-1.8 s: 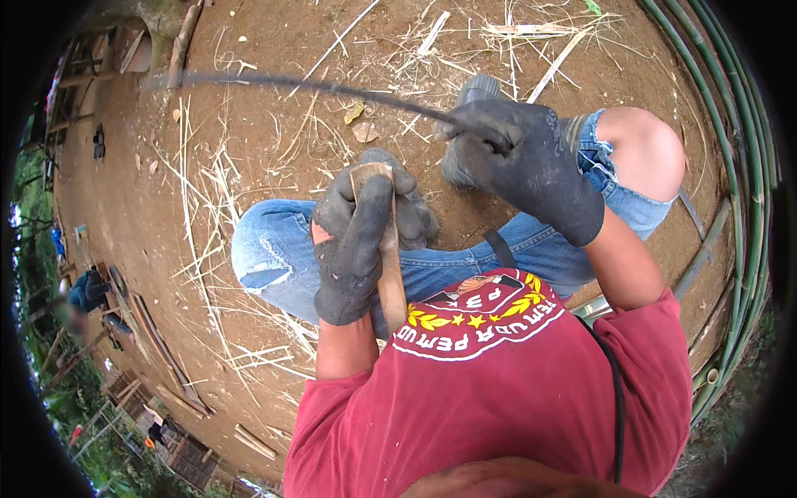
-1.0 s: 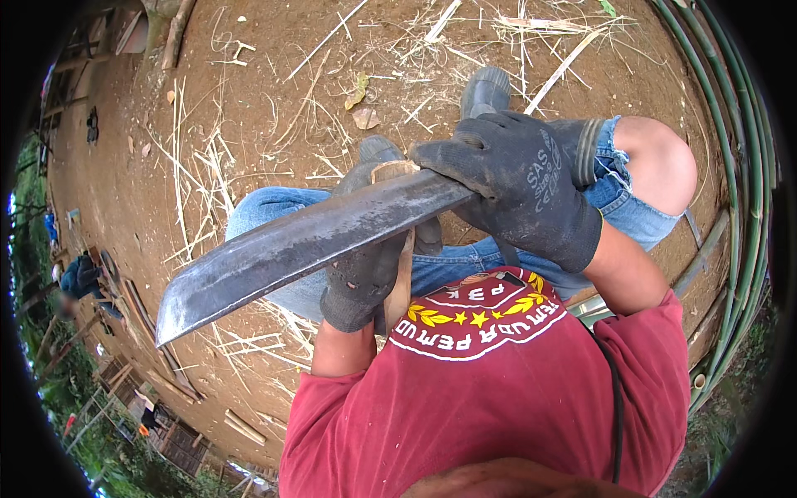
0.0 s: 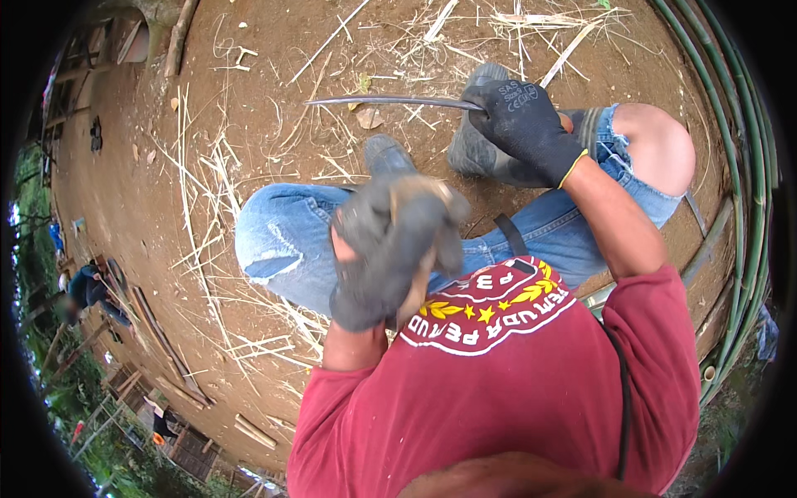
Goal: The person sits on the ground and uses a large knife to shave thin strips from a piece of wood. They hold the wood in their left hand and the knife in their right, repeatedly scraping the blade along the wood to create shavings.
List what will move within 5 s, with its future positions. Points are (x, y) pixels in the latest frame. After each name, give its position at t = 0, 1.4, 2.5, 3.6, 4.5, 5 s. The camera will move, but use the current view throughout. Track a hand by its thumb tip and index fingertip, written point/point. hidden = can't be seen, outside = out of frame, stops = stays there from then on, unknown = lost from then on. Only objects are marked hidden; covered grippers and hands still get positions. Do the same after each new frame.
machete with wooden handle: (430, 102) (379, 224) (334, 236) (338, 88) (317, 226) (344, 189)
split bamboo strip: (415, 289) (402, 288) (393, 290) (368, 295) (366, 176) (377, 164)
left hand: (420, 210)/(443, 211) (408, 190)/(420, 181) (356, 238)/(382, 210) (307, 192)/(325, 144) (389, 220)/(392, 191) (396, 195)/(377, 157)
right hand: (466, 132)/(463, 115) (452, 181)/(421, 156) (413, 213)/(387, 165) (432, 126)/(430, 113) (407, 213)/(400, 177) (424, 183)/(418, 155)

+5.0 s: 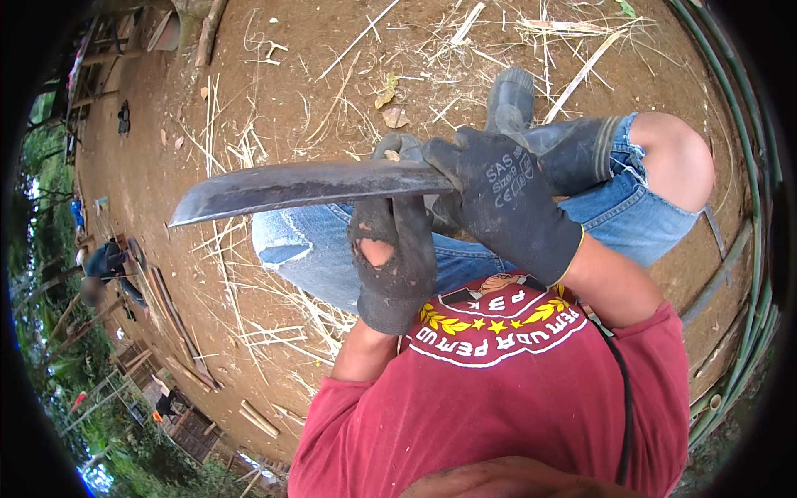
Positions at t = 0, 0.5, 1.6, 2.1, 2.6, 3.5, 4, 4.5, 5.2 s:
machete with wooden handle: (361, 179) (406, 47) (356, 227) (355, 221) (375, 253) (399, 258) (432, 113) (406, 247) (447, 25)
split bamboo strip: (392, 156) (379, 279) (388, 187) (367, 184) (391, 202) (400, 205) (386, 232) (411, 198) (379, 275)
left hand: (409, 187)/(394, 149) (313, 188)/(367, 149) (416, 227)/(394, 185) (416, 215)/(384, 189) (447, 219)/(393, 193) (454, 219)/(397, 202) (427, 212)/(382, 190) (459, 216)/(417, 190) (317, 182)/(397, 143)
right hand: (440, 179)/(436, 150) (450, 120)/(438, 116) (433, 210)/(432, 183) (441, 199)/(445, 177) (469, 220)/(428, 188) (481, 213)/(447, 180) (506, 127)/(505, 110) (481, 197)/(442, 169) (481, 94)/(469, 94)

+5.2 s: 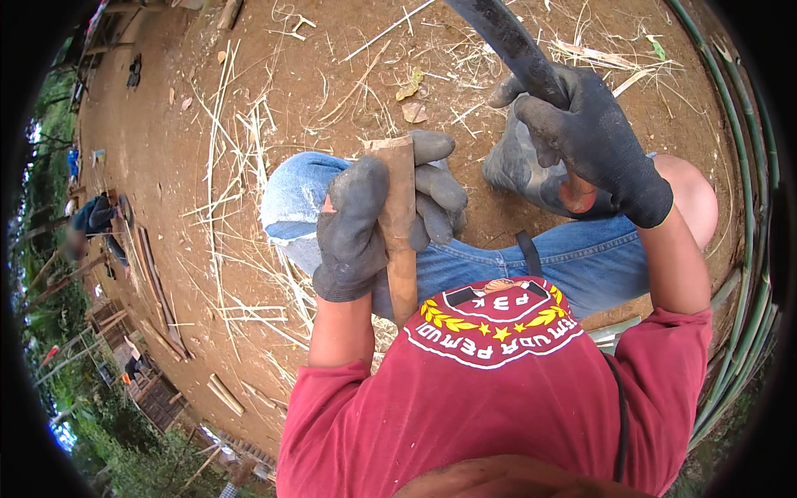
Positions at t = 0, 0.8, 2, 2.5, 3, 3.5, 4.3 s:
machete with wooden handle: (504, 35) (497, 16) (560, 39) (521, 36) (553, 27) (588, 26) outside
split bamboo strip: (401, 271) (371, 230) (221, 197) (254, 101) (276, 130) (327, 120) (450, 142)
left hand: (354, 165)/(435, 140) (302, 87)/(349, 46) unknown
right hand: (524, 109)/(510, 106) (509, 80)/(498, 85) (534, 75)/(530, 81) (519, 79)/(486, 87) (533, 73)/(500, 84) (561, 39)/(538, 67) (618, 23)/(593, 43)

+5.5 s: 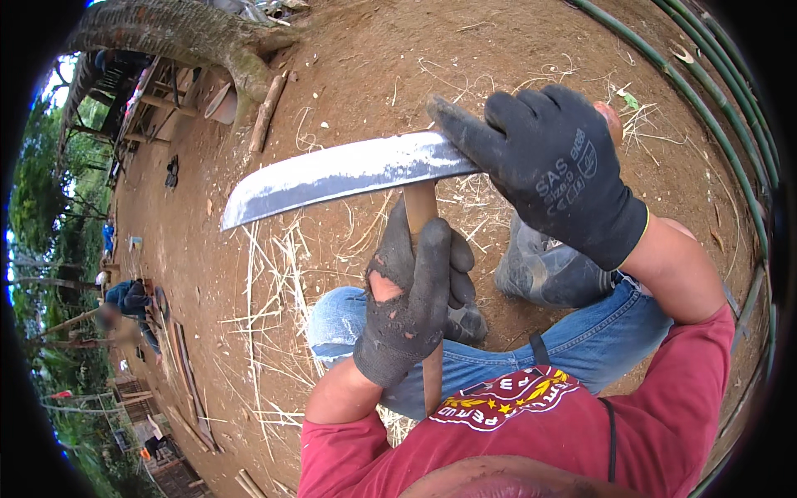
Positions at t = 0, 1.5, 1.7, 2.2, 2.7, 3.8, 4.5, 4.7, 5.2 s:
machete with wooden handle: (398, 162) (496, 77) (503, 93) (504, 99) (490, 89) (495, 99) (575, 34) (564, 47) (472, 138)
split bamboo strip: (432, 355) (430, 338) (441, 337) (442, 337) (430, 364) (445, 329) (407, 323) (406, 318) (408, 311)
left hand: (437, 224)/(436, 193) (388, 222)/(451, 272) (401, 216)/(466, 264) (425, 220)/(475, 231) (366, 231)/(417, 291) (445, 220)/(469, 240) (353, 199)/(424, 201) (353, 191)/(402, 184) (361, 191)/(389, 180)
right hand: (482, 147)/(444, 104) (474, 145)/(459, 134) (465, 149)/(449, 136) (476, 125)/(485, 127) (464, 150)/(455, 144) (468, 145)/(470, 171) (553, 70)/(521, 67) (539, 66)/(517, 61) (421, 136)/(449, 161)

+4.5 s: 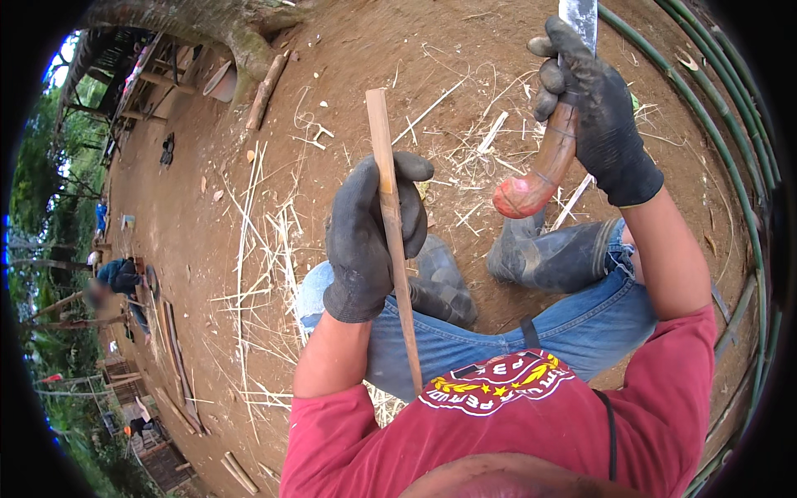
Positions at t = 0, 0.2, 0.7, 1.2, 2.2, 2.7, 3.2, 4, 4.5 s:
machete with wooden handle: (577, 22) (566, 34) (472, 111) (538, 105) (619, 10) outside (455, 69) (484, 26) outside
split bamboo strip: (401, 284) (400, 281) (401, 277) (467, 215) (489, 166) (478, 186) (466, 185) (474, 186) (478, 189)
left hand: (356, 158)/(424, 167) (356, 152)/(402, 151) (362, 155)/(390, 148) (467, 199)/(481, 190) (484, 266)/(494, 238) (470, 275)/(488, 260) (459, 269)/(481, 256) (463, 278)/(485, 265) (464, 273)/(487, 268)
right hand: (553, 53)/(523, 50) (541, 49)/(520, 44) (424, 106)/(450, 133) (508, 12)/(506, 27) outside/(595, 4) outside/(567, 25) (477, 70)/(507, 71) (515, 25)/(548, 42) (500, 3)/(536, 22)

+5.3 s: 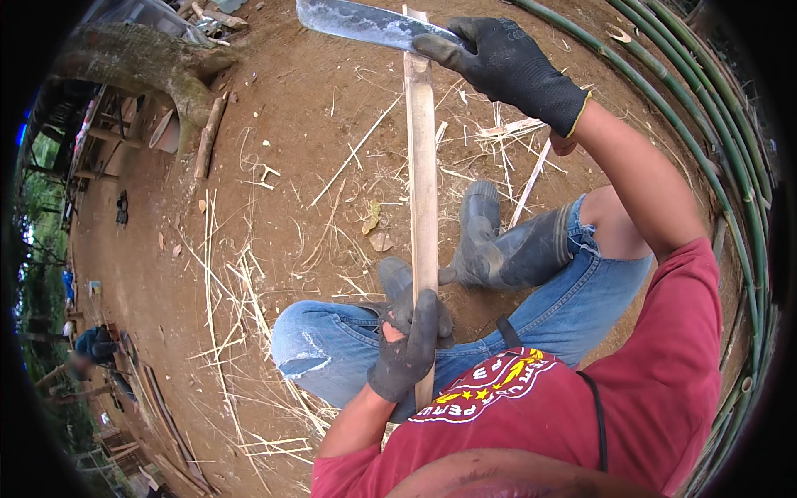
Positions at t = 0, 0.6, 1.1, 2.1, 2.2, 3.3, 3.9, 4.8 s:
machete with wooden handle: (398, 31) (384, 88) (383, 57) (367, 123) (367, 149) (379, 248) (374, 90) (366, 7)
split bamboo strip: (423, 212) (420, 205) (419, 211) (404, 217) (407, 218) (392, 205) (398, 205) (409, 204)
left hand: (426, 294)/(444, 277) (423, 288)/(441, 274) (422, 285)/(439, 271) (414, 286)/(433, 269) (414, 285)/(433, 268) (406, 284)/(429, 270) (410, 290)/(438, 292) (419, 291)/(438, 291)
right hand: (418, 48)/(454, 46) (411, 74)/(428, 51) (400, 79)/(440, 70) (393, 142)/(417, 117) (395, 147)/(416, 118) (409, 237)/(424, 194) (401, 83)/(437, 66) (389, 27)/(431, 19)

